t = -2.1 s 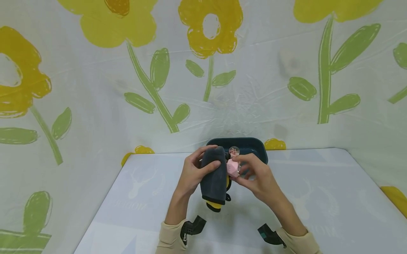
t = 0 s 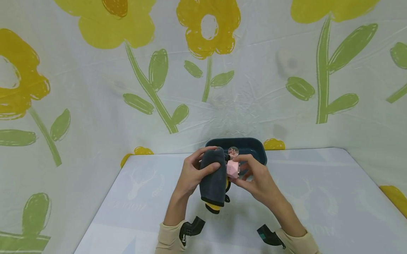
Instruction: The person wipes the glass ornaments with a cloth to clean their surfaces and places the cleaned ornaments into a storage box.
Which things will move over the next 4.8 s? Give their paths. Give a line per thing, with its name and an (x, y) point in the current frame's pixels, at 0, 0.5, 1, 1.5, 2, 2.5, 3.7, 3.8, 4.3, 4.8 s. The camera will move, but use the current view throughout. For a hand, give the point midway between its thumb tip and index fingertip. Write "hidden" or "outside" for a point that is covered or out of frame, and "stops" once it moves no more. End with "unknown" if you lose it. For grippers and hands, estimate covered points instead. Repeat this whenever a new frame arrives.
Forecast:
glass globe ornament with pink base: (231, 169) (234, 167) (243, 165) (245, 164) (246, 162) (245, 159) (238, 161) (236, 163) (234, 166) (233, 166)
right hand: (232, 170) (234, 168) (241, 161) (243, 162) (241, 162) (243, 160) (240, 166) (238, 167) (235, 171) (233, 169)

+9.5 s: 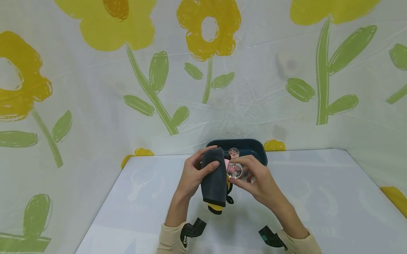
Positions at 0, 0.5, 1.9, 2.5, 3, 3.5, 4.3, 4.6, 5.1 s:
glass globe ornament with pink base: (233, 169) (233, 168) (234, 169) (234, 169) (237, 171) (234, 170) (236, 170) (238, 167) (243, 163)
left hand: (215, 156) (216, 156) (217, 157) (217, 157) (223, 162) (219, 159) (220, 160) (215, 158) (213, 158)
right hand: (231, 173) (231, 171) (231, 173) (232, 170) (237, 170) (231, 172) (231, 170) (237, 168) (243, 163)

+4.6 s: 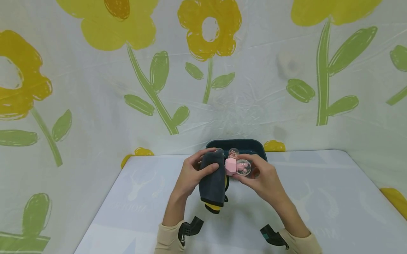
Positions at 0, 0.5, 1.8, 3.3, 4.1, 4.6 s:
glass globe ornament with pink base: (238, 167) (243, 163) (248, 160) (246, 152) (246, 157) (247, 156)
right hand: (237, 168) (243, 164) (246, 159) (245, 148) (246, 154) (246, 153)

